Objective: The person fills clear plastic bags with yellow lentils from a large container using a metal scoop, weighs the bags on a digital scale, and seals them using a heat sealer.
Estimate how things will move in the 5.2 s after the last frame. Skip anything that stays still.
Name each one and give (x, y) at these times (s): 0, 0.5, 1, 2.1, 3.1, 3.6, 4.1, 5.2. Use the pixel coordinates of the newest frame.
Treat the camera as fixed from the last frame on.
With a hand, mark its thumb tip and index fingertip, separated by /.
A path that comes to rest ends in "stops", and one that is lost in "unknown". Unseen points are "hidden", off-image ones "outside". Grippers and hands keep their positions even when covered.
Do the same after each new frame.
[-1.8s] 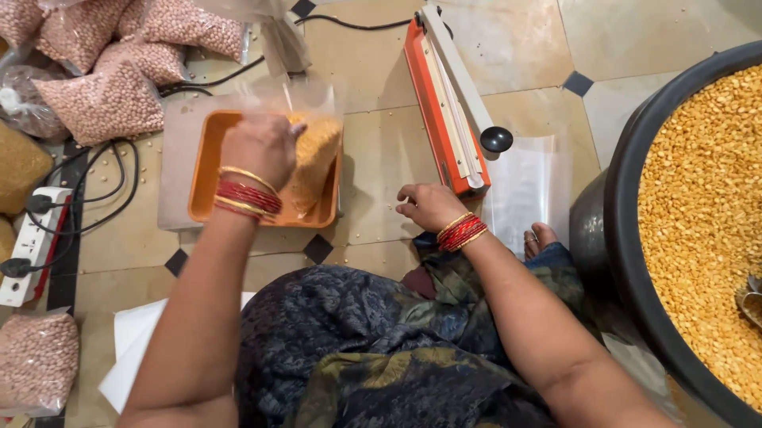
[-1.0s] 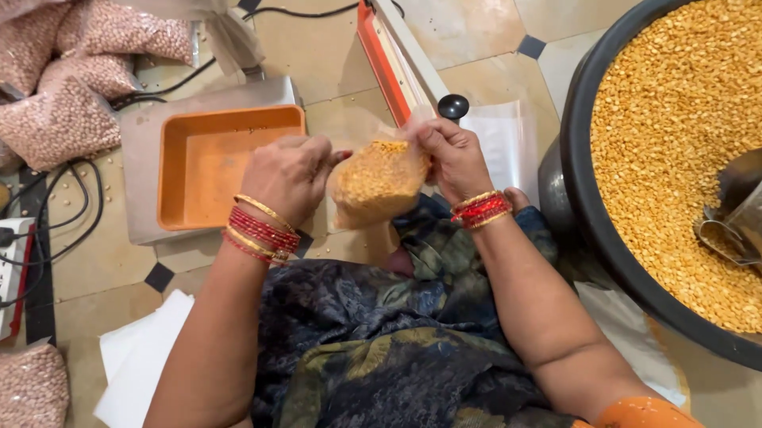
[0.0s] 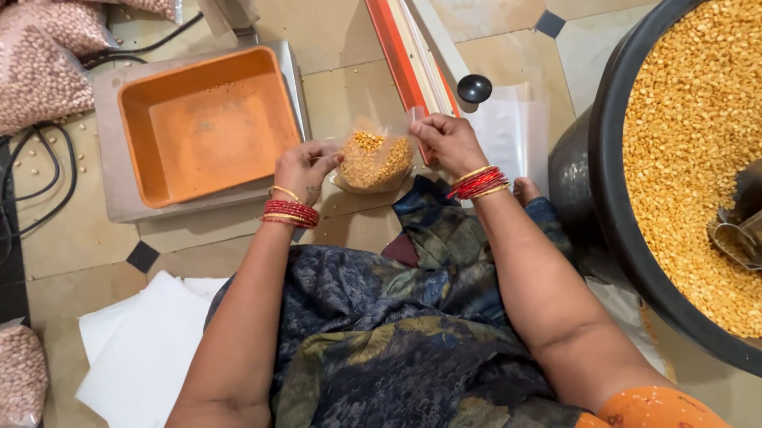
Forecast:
clear plastic bag of yellow lentils: (374, 159) (374, 150) (372, 169) (384, 114) (379, 110) (375, 108) (375, 108) (366, 106)
orange heat sealer with lever: (414, 59) (414, 59) (414, 59) (414, 59) (403, 67) (404, 67) (406, 74) (402, 55)
left hand: (339, 157)/(331, 153) (324, 124)/(325, 136) (324, 138)/(326, 154) (385, 197)/(380, 164) (384, 192)/(378, 160) (402, 185)/(391, 154) (432, 242)/(428, 214) (388, 166)/(381, 149)
right hand: (415, 125)/(416, 137) (420, 118)/(422, 131) (400, 127)/(414, 142) (434, 98)/(440, 104) (449, 85)/(461, 85) (455, 81)/(461, 96) (452, 81)/(457, 100) (389, 137)/(389, 121)

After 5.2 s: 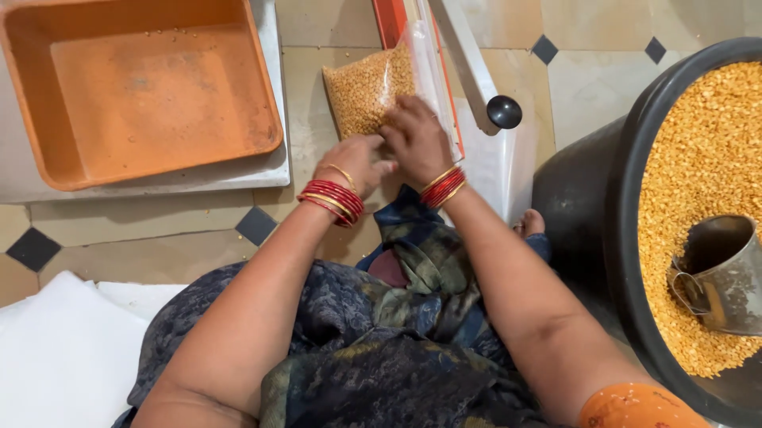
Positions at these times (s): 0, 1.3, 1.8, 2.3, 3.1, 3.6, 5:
clear plastic bag of yellow lentils: (373, 93) hidden outside hidden hidden hidden hidden
clear plastic bag of yellow lentils: hidden hidden hidden (493, 168) (459, 166) (388, 158) (391, 106)
left hand: (393, 165)/(382, 144) (422, 125)/(410, 100) (412, 130)/(398, 107) (403, 145)/(390, 127) (391, 141)/(385, 118) (361, 124)/(352, 115) (360, 110)/(361, 101)

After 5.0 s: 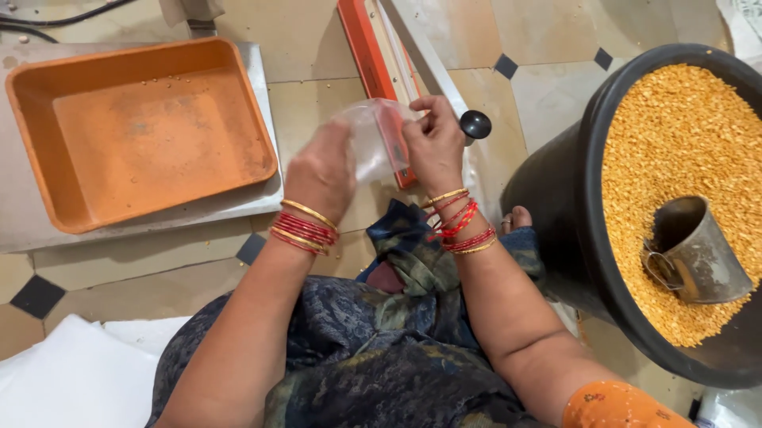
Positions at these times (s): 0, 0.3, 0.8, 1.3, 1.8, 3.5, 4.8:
clear plastic bag of yellow lentils: (375, 140) (358, 152) (383, 141) (385, 158) (395, 164) (401, 175) (263, 104)
metal scoop mug: (698, 250) (698, 250) (716, 241) outside (692, 215) (760, 219) (760, 188)
left hand: (348, 146)/(348, 138) (357, 173)/(357, 174) (356, 170)/(367, 152) (357, 160)/(373, 125) (367, 168)/(384, 138) (388, 182)/(380, 107) (293, 107)/(194, 50)
right hand: (413, 121)/(419, 109) (556, 164)/(570, 142) (650, 244)/(660, 243) (724, 235)/(739, 237) outside outside outside

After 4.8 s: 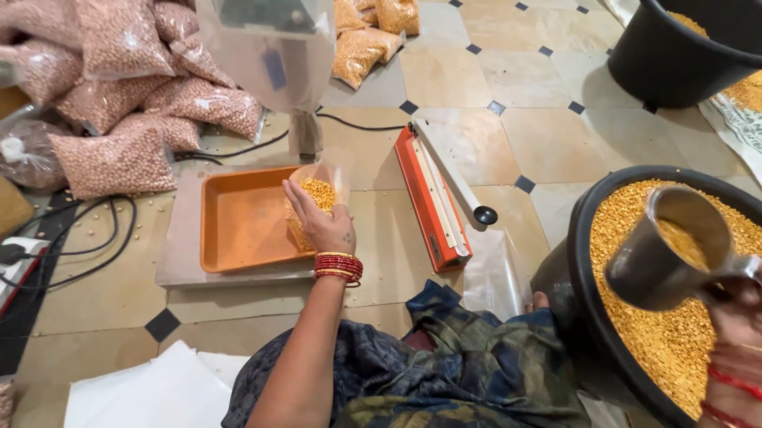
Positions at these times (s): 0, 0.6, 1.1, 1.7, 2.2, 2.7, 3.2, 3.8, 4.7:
clear plastic bag of yellow lentils: (317, 204) (280, 214) (293, 207) (321, 191) (320, 197) (323, 196) (317, 196) (316, 199) (315, 202)
metal scoop mug: (670, 250) (323, 155) (438, 165) (684, 357) (579, 285) (382, 151) (455, 184) (660, 325) (660, 325)
left hand: (333, 207)/(286, 178) (328, 204)/(275, 182) (328, 196)/(291, 170) (293, 188)/(265, 167) (286, 188)/(264, 169) (287, 187)/(267, 168) (282, 188)/(263, 170) (282, 191)/(263, 173) (274, 192)/(257, 173)
right hand: (734, 264)/(727, 271) (316, 192)/(330, 186) (475, 158)/(479, 156) (690, 334)/(688, 335) unknown

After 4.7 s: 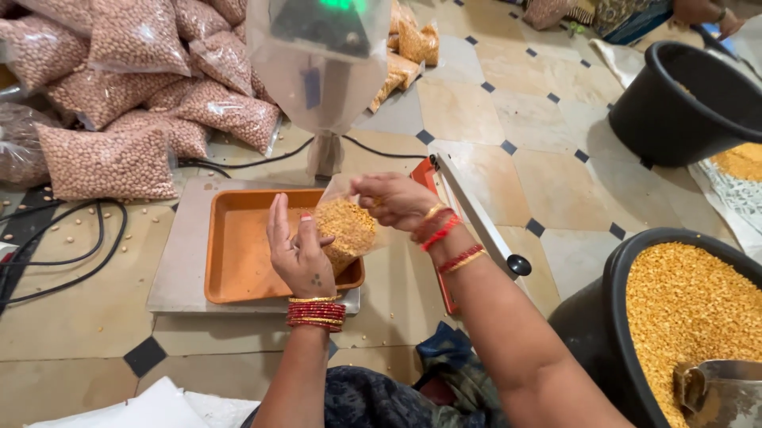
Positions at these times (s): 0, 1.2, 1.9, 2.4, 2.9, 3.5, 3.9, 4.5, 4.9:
clear plastic bag of yellow lentils: (345, 226) (348, 225) (352, 211) (348, 219) (354, 222) (469, 281) (424, 277) (405, 276) (401, 288)
left hand: (304, 215)/(284, 191) (305, 214)/(283, 192) (371, 237)/(353, 211) (347, 258)/(330, 255) (343, 204)/(314, 220) (444, 256)/(423, 263) (391, 269)/(390, 259) (359, 249)/(361, 255) (357, 259)/(359, 269)
right hand: (357, 182)/(360, 196) (505, 151)/(505, 173) (392, 310)/(395, 308) (395, 305)/(395, 300) (401, 295)/(400, 294) (463, 255)/(456, 256) (430, 271)/(431, 272) (434, 268)/(434, 276) (428, 277)/(432, 291)

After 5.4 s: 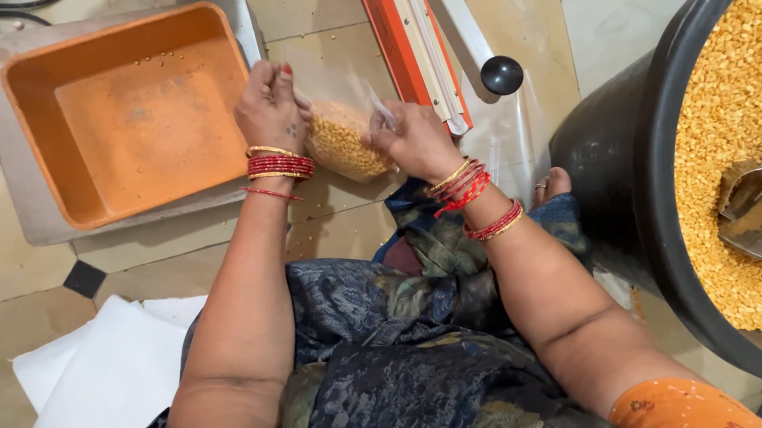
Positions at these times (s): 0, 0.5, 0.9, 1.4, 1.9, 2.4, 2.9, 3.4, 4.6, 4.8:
clear plastic bag of yellow lentils: (343, 133) (377, 111) (376, 86) (369, 85) (372, 80) (377, 81) (377, 81) (377, 81) (377, 159) (420, 213)
orange heat sealer with lever: (419, 57) (419, 57) (419, 57) (419, 57) (406, 42) (409, 38) (409, 31) outside stops
left hand: (286, 66)/(292, 81) (397, 202)/(394, 181) (372, 180)/(368, 141) (370, 181)/(365, 137) (370, 173)/(365, 136) (424, 231)/(425, 184) (399, 212)/(394, 178) (394, 213)/(387, 183) (340, 191)/(349, 140) (373, 213)/(398, 185)
right hand: (367, 140)/(380, 134) (421, 94)/(432, 98) (448, 72)/(452, 73) (469, 48)/(477, 25) (450, 61)/(460, 59) (456, 54)/(460, 59) (455, 55)/(459, 58) (445, 56)/(440, 45) (418, 91)/(417, 119) (498, 162)/(478, 165)

